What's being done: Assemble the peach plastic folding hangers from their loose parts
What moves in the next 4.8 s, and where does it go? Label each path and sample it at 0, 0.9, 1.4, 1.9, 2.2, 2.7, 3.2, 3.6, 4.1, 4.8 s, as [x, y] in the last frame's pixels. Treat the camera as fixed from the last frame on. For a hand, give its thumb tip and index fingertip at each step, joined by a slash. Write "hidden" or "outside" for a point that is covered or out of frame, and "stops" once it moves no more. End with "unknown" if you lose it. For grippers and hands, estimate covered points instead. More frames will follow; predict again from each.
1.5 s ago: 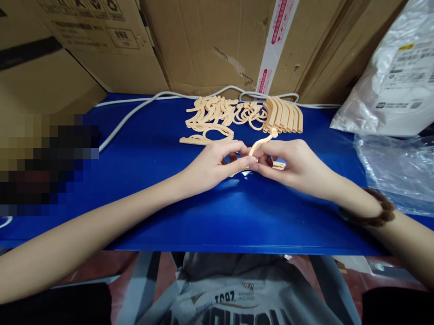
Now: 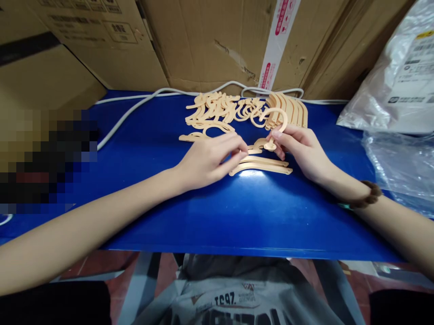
peach plastic hanger hook: [281, 120] [279, 123] [284, 117] [278, 123] [278, 123] [274, 124] [273, 128] [275, 125] [279, 127] [275, 128]
long peach hanger arm: [260, 167] [261, 167] [257, 131] [232, 123] [232, 155] [235, 159] [233, 151] [234, 152] [234, 152] [243, 151]
left hand: [245, 154]/[245, 155] [248, 168]/[242, 166] [239, 124]/[231, 124] [238, 135]/[231, 143] [244, 162]/[230, 151] [246, 168]/[235, 157] [240, 153]/[232, 156] [240, 155]/[234, 158] [239, 154]/[232, 158] [244, 157]/[246, 151]
right hand: [269, 133]/[269, 143] [274, 124]/[269, 142] [278, 122]/[274, 126] [269, 132]/[272, 137] [273, 128]/[270, 137] [270, 133]/[265, 139] [264, 139]/[266, 140] [266, 137]/[269, 135] [266, 136]/[272, 127] [266, 141]/[262, 119]

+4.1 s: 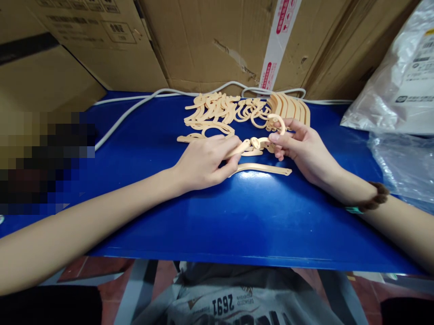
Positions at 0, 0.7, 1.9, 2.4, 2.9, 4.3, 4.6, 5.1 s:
peach plastic hanger hook: [280, 127] [276, 129] [280, 131] [280, 132] [279, 133] [247, 117] [247, 121] [247, 124]
long peach hanger arm: [233, 153] [243, 154] [247, 151] [248, 153] [248, 154] [216, 170] [214, 171] [213, 172]
long peach hanger arm: [260, 168] [260, 168] [260, 168] [260, 168] [260, 168] [251, 166] [255, 163] [260, 158]
left hand: [238, 156]/[232, 160] [243, 159]/[246, 153] [240, 157]/[246, 146] [241, 158]/[247, 149] [238, 158]/[250, 147] [246, 146]/[240, 150] [246, 150]/[244, 148] [245, 149]/[248, 154]
right hand: [266, 138]/[273, 128] [266, 142]/[262, 120] [265, 142]/[263, 117] [270, 141]/[263, 118] [269, 143]/[263, 120] [254, 166]/[252, 165] [262, 159]/[254, 165] [255, 165]/[248, 155]

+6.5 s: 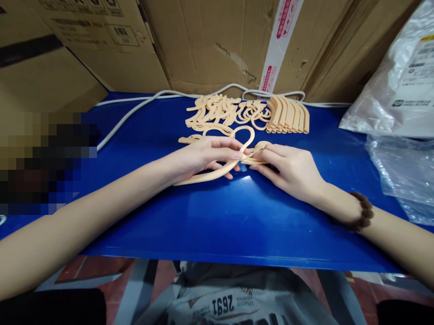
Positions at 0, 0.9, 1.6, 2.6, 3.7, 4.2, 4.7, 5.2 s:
peach plastic hanger hook: [250, 133] [245, 128] [243, 122] [241, 129] [257, 136] [254, 133] [256, 131] [269, 136]
long peach hanger arm: [209, 176] [208, 174] [210, 174] [213, 176] [211, 162] [213, 163] [249, 171] [266, 166]
long peach hanger arm: [257, 162] [253, 163] [252, 163] [253, 163] [264, 157] [263, 135] [263, 125] [271, 122]
left hand: [244, 157]/[251, 153] [244, 156]/[242, 153] [245, 156]/[245, 154] [246, 158]/[245, 173] [247, 170]/[244, 160] [247, 170]/[242, 162] [247, 176]/[241, 172] [248, 170]/[245, 166]
right hand: [254, 166]/[253, 163] [254, 169]/[246, 161] [254, 167]/[246, 159] [254, 167]/[245, 155] [252, 163]/[258, 156] [251, 162]/[261, 146] [262, 150]/[263, 151] [284, 143]/[274, 139]

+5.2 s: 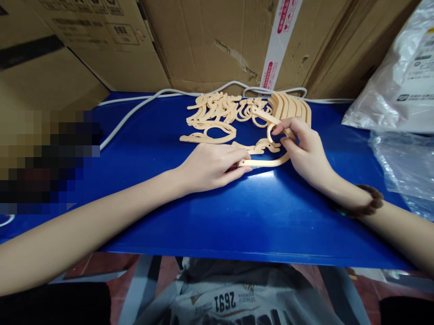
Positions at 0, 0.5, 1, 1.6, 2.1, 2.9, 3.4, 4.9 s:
peach plastic hanger hook: [270, 133] [273, 140] [276, 139] [272, 141] [272, 140] [273, 139] [279, 134] [274, 134]
long peach hanger arm: [272, 119] [274, 131] [275, 130] [271, 136] [262, 140] [278, 133] [286, 125] [282, 123]
peach notched hanger clip: [258, 145] [258, 145] [250, 153] [245, 160] [242, 161] [237, 161] [232, 143] [236, 157]
left hand: [250, 167]/[246, 163] [248, 170]/[256, 158] [249, 170]/[240, 167] [247, 168]/[244, 160] [247, 163]/[236, 162] [241, 161]/[231, 165] [240, 144]/[233, 145] [242, 165]/[226, 166]
right hand: [286, 140]/[275, 136] [285, 139]/[279, 124] [283, 136]/[278, 127] [276, 142]/[271, 133] [264, 149]/[260, 146] [256, 165]/[254, 159] [259, 160]/[256, 153] [255, 163]/[249, 152]

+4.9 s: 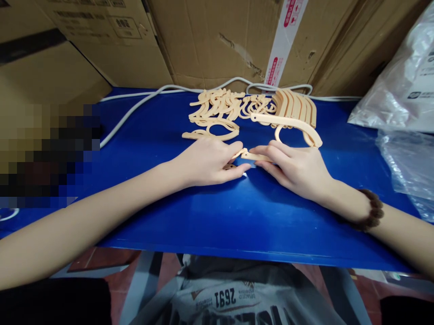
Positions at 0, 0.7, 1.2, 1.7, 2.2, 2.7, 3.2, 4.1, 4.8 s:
peach plastic hanger hook: [279, 132] [273, 135] [266, 141] [269, 138] [270, 139] [270, 139] [274, 127] [265, 136] [263, 131]
long peach hanger arm: [264, 158] [265, 160] [265, 161] [266, 163] [264, 165] [263, 165] [260, 162] [265, 174] [248, 177]
long peach hanger arm: [287, 121] [279, 130] [270, 137] [273, 135] [276, 135] [277, 132] [283, 121] [265, 126] [266, 124]
peach notched hanger clip: [239, 154] [241, 158] [241, 160] [240, 163] [240, 163] [240, 164] [239, 162] [237, 177] [235, 159]
left hand: [245, 164]/[229, 164] [247, 163]/[229, 157] [247, 164]/[227, 158] [247, 166]/[228, 161] [245, 167]/[229, 164] [243, 168]/[229, 166] [245, 166]/[228, 166] [238, 173]/[235, 172] [238, 145]/[245, 126]
right hand: [258, 162]/[252, 150] [257, 165]/[248, 159] [256, 168]/[248, 163] [259, 169]/[247, 163] [258, 168]/[246, 160] [257, 169]/[245, 161] [258, 165]/[252, 159] [273, 142]/[263, 140] [266, 148]/[261, 139]

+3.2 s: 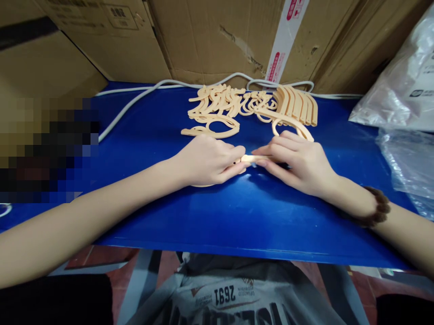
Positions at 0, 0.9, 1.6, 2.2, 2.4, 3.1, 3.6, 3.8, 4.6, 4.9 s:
peach plastic hanger hook: [276, 124] [267, 134] [264, 128] [262, 132] [262, 132] [258, 138] [254, 141] [252, 141] [249, 145] [248, 148]
long peach hanger arm: [261, 160] [266, 172] [249, 175] [249, 185] [250, 183] [255, 167] [251, 164] [245, 161] [246, 138] [244, 137]
long peach hanger arm: [286, 118] [267, 123] [268, 121] [267, 127] [268, 126] [260, 129] [261, 134] [262, 137] [258, 147] [253, 155]
peach notched hanger clip: [239, 160] [238, 175] [236, 157] [233, 180] [234, 171] [234, 152] [241, 144] [243, 137] [258, 134] [255, 140]
left hand: [246, 163]/[229, 163] [238, 171]/[235, 169] [239, 142]/[246, 123] [244, 148]/[245, 143] [255, 171]/[249, 162] [249, 156]/[253, 151] [238, 155]/[253, 142] [238, 146]/[249, 134] [248, 146]/[249, 135] [242, 144]/[243, 137]
right hand: [259, 163]/[253, 157] [275, 139]/[265, 138] [268, 145]/[262, 137] [265, 148]/[261, 139] [266, 145]/[261, 137] [269, 147]/[259, 142] [263, 150]/[258, 148] [262, 151]/[260, 153] [252, 187]/[234, 156] [249, 198]/[231, 185]

